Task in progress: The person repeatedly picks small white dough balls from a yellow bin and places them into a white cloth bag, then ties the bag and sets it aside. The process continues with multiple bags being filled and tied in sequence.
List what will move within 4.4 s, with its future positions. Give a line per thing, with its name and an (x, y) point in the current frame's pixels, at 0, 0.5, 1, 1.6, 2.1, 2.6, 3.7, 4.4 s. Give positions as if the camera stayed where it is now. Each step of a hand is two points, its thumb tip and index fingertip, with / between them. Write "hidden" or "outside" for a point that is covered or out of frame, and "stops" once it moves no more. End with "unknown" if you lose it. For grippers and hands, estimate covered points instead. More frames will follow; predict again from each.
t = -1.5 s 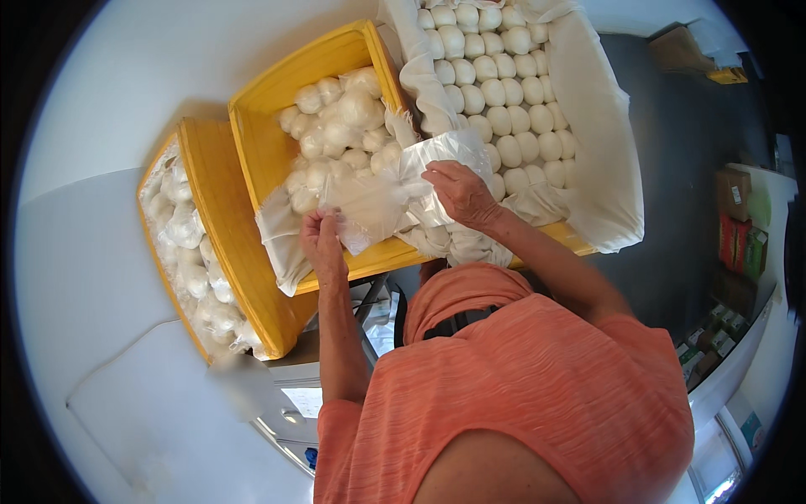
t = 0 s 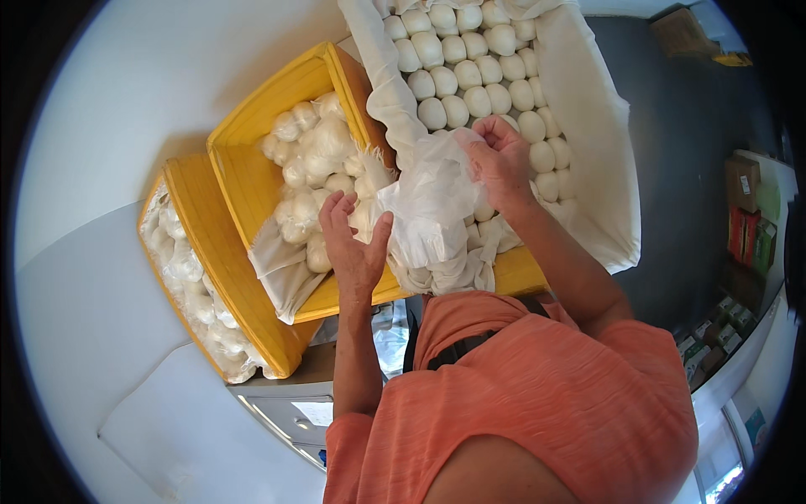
thin clear plastic bag: (435, 189) (423, 208) (421, 223) (417, 218) (389, 183) (372, 210) (399, 219) (374, 242)
pair of white dough buns: (419, 50) (419, 50) (417, 56) (482, 102) (414, 211) (349, 242) (382, 235) (367, 256)
left hand: (380, 216)/(361, 200) (383, 187)/(372, 184) (389, 219)/(379, 215) (368, 192)/(367, 193) (398, 234)/(382, 262) (266, 286)/(284, 296) (299, 288)/(310, 289) (294, 278)/(280, 274)
right hand: (460, 138)/(473, 143) (434, 94)/(437, 68) (421, 70)/(411, 46) (491, 116)/(485, 82) (428, 245)/(412, 196) (422, 234)/(421, 234) (396, 244)/(391, 221) (309, 269)/(305, 243)

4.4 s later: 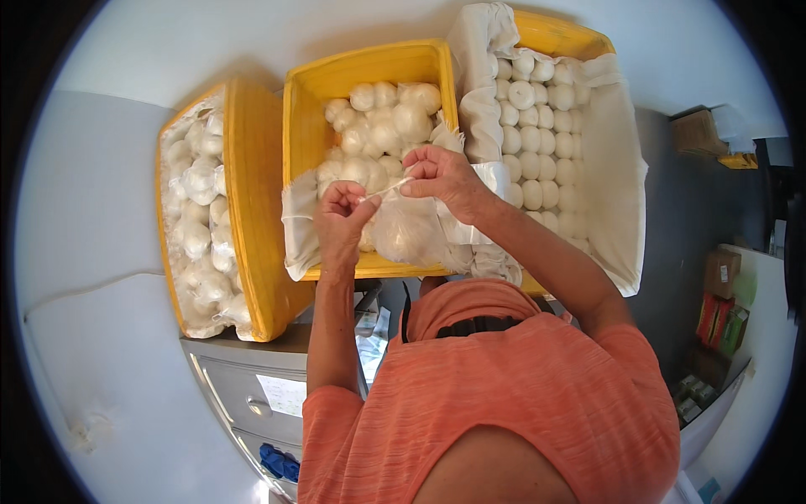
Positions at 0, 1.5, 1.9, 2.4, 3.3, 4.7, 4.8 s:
thin clear plastic bag: (408, 227) (341, 112) stops
pair of white dough buns: (408, 231) (341, 112) stops
thin clear plastic bag: hidden (360, 211) (446, 185) (548, 161) (493, 161) stops
pair of white dough buns: (520, 94) (520, 94) (520, 94) (520, 94) (513, 78) (578, 104) (584, 94)
left hand: (375, 197)/(362, 189) (310, 226)/(302, 205) (466, 226)/(450, 218) (526, 178)/(514, 144) (450, 189)/(458, 168) (449, 146)/(442, 145) (449, 135)/(443, 129)
right hand: (406, 188)/(404, 167) (430, 209)/(418, 207) (463, 232)/(478, 226) (558, 147)/(566, 154) (502, 89)/(521, 78) (601, 113)/(568, 96) (601, 106)/(577, 91)

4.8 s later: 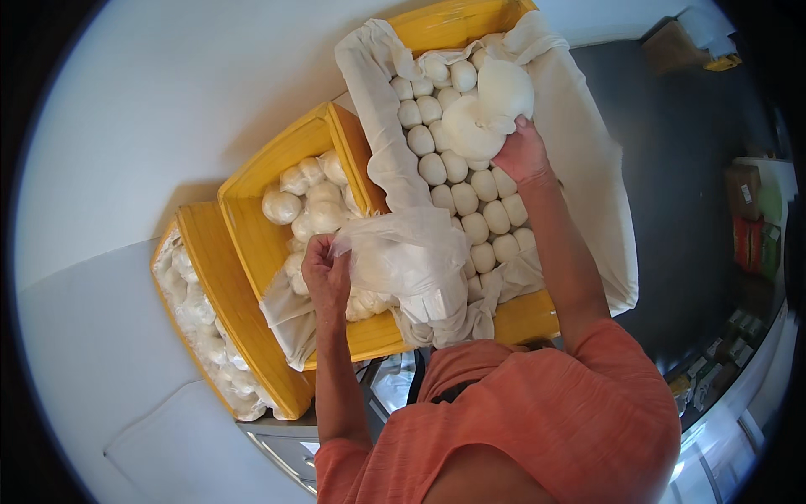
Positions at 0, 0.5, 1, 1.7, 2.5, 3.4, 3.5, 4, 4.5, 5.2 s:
thin clear plastic bag: (401, 252) (396, 212) (397, 237) (398, 268) (408, 299) (335, 311) stops
pair of white dough buns: (487, 111) (399, 261) (399, 257) (391, 285) (403, 307) (335, 311) stops
thin clear plastic bag: hidden hidden hidden hidden hidden (390, 324) (390, 324) (426, 277) (416, 279) (287, 350)
left hand: (347, 244)/(339, 241) (360, 257)/(364, 247) (341, 298)/(334, 293) (305, 332)/(316, 331) (340, 377)/(337, 350) (320, 372)/(298, 360) (340, 367)/(323, 354) (390, 353)/(382, 338) (425, 299)/(422, 294) (256, 367)/(254, 357)
right hand: (518, 114)/(487, 99) (410, 303)/(377, 258) (393, 310)/(406, 273) (360, 332)/(362, 319) (395, 368)/(373, 348) (433, 496)/(410, 494) (422, 329)/(412, 323) (465, 267)/(468, 259) (426, 305)/(435, 298) (406, 303)/(390, 286)

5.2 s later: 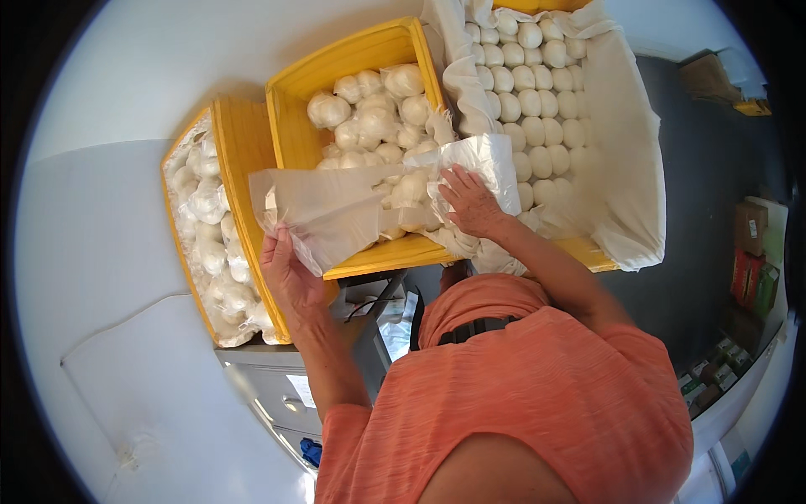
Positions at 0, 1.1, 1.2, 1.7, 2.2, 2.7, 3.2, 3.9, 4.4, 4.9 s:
thin clear plastic bag: (330, 212) (486, 188) (498, 186) (547, 124) (534, 108) (522, 127) (517, 146) (502, 118) (450, 155) (410, 238)
pair of white dough buns: (518, 30) (518, 30) (518, 30) (518, 30) (518, 30) (512, 23) (518, 40) (622, 123) (467, 184) (408, 248)
left hand: (283, 229)/(283, 217) (475, 162)/(470, 152) (486, 151)/(482, 145) (516, 133)/(511, 134) (496, 115)/(501, 98) (495, 143)/(494, 132) (483, 156)/(488, 141) (469, 105)/(464, 99) (421, 195)/(431, 169) (387, 224)/(389, 214)
right hand: (451, 211)/(440, 189) (494, 190)/(507, 198) (511, 179)/(518, 182) (562, 110)/(571, 117) (539, 104)/(536, 97) (494, 39)/(510, 21) (508, 45)/(521, 40) (643, 160)/(603, 104) (479, 196)/(461, 155) (403, 217)/(423, 221)

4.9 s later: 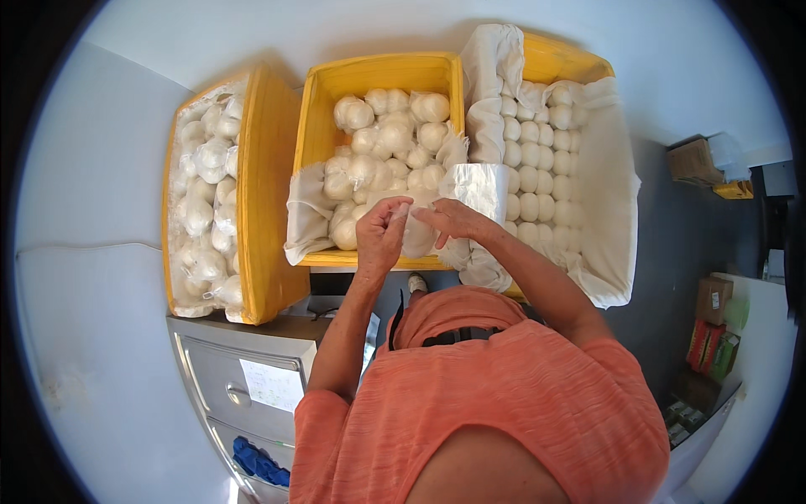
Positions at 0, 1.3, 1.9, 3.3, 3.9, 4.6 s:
thin clear plastic bag: (421, 229) (419, 219) (436, 211) (474, 259) (489, 255) (506, 244)
pair of white dough buns: (421, 234) (417, 221) (436, 208) (478, 258) (499, 254) (519, 237)
left hand: (405, 209)/(408, 202) (389, 217)/(394, 192) (382, 218)/(388, 234) (471, 253)/(469, 244) (475, 234)/(474, 238) (504, 265)/(501, 258)
right hand: (416, 211)/(426, 226) (422, 196)/(427, 173) (481, 213)/(471, 201) (510, 273)/(502, 256) (518, 271)/(510, 256) (516, 273)/(507, 272)

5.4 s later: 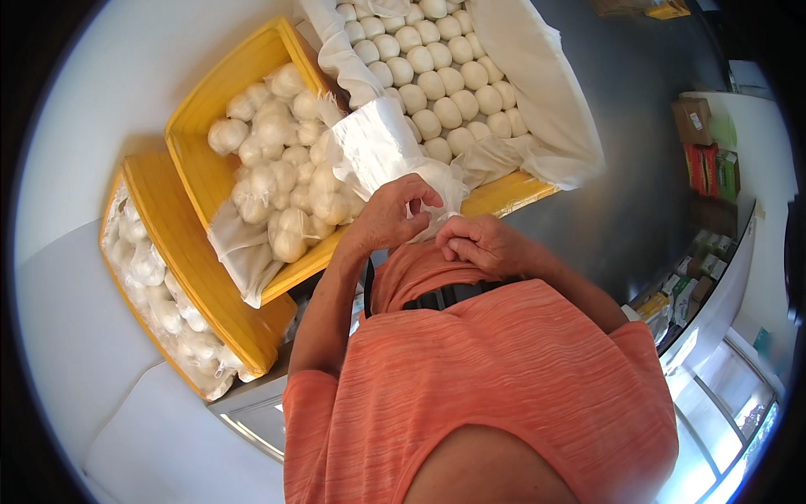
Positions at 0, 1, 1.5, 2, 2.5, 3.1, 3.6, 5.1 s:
thin clear plastic bag: (436, 192) (435, 189) (424, 214) (411, 213) (397, 206) (407, 207) (405, 231) (297, 145)
pair of white dough buns: (436, 186) (435, 186) (424, 214) (411, 213) (397, 206) (407, 207) hidden (297, 145)
left hand: (428, 215)/(435, 207) (420, 206)/(413, 206) (409, 231)/(409, 239) (383, 238)/(381, 238) (378, 219)/(363, 203) (371, 221)/(368, 232) (401, 239)/(401, 209) (362, 179)/(343, 163)
right hand: (452, 248)/(446, 246) (460, 221)/(460, 205) (447, 205)/(441, 193) (449, 207)/(443, 189) (441, 206)/(417, 181) (449, 198)/(444, 183) (412, 239)/(393, 207) (370, 162)/(367, 141)

